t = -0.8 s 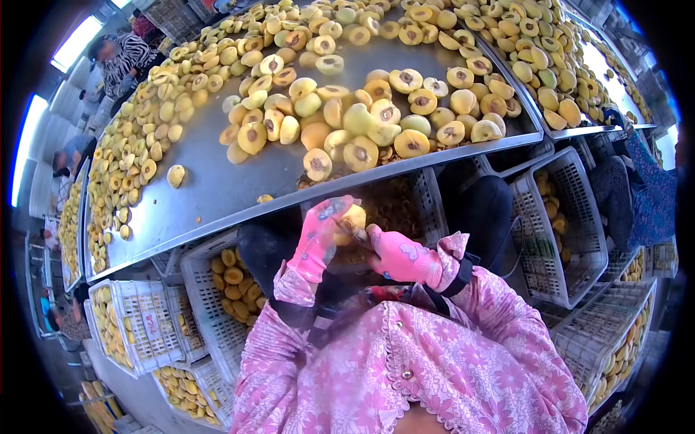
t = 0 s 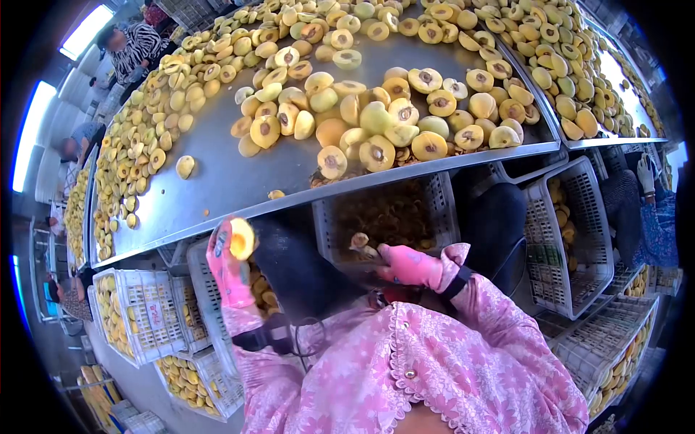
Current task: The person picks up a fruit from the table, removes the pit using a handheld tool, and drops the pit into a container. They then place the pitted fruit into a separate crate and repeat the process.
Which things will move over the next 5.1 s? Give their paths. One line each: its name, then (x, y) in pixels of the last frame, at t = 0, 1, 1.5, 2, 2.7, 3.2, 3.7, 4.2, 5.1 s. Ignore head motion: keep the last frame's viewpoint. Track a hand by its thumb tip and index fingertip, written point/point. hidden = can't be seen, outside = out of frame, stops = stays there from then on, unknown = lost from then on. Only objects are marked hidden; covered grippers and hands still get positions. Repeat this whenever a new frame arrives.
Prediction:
pitting knife with wooden handle: (371, 253) (395, 188) (393, 205) (386, 223) (379, 227) (372, 236) (372, 247) (374, 248) (369, 216)
yellow peach half: (331, 163) (345, 191) (361, 210) (354, 211) (360, 219) (359, 222) (365, 229) (245, 226) hidden
yellow peach half: (265, 131) (265, 131) (265, 131) (265, 131) (265, 131) (265, 131) (265, 131) (265, 131) (276, 150)
left hand: (228, 225)/(231, 219) (353, 188)/(344, 173) (372, 207)/(364, 192) (358, 208)/(354, 191) (341, 204)/(354, 193) (349, 204)/(355, 200) (358, 212)/(363, 211) (235, 212)/(235, 205) (275, 147)/(276, 141)
right hand: (380, 270)/(384, 268) (380, 213)/(379, 203) (388, 226)/(387, 221) (381, 245)/(380, 237) (378, 251)/(385, 237) (369, 251)/(373, 250) (372, 267)/(374, 265) (381, 264)/(383, 256) (370, 238)/(374, 228)

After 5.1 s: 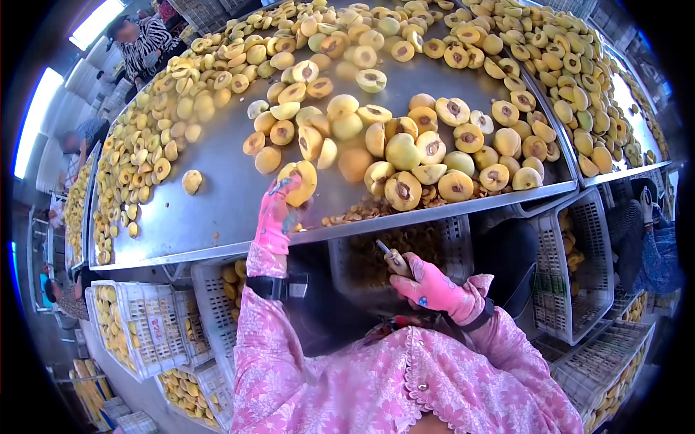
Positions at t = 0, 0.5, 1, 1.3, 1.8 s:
pitting knife with wooden handle: (394, 259) (409, 258) (407, 273) stops
yellow peach half: (298, 182) (382, 252) (383, 254) (392, 257) (400, 259)
left hand: (296, 179)/(297, 171) (380, 253)/(377, 232) (366, 246)/(376, 232) (365, 242)/(388, 233) (380, 240)/(388, 232)
right hand: (395, 283)/(398, 271) (398, 280)/(404, 271) (404, 298)/(412, 288) (404, 294)/(410, 285) (400, 292)/(408, 274)

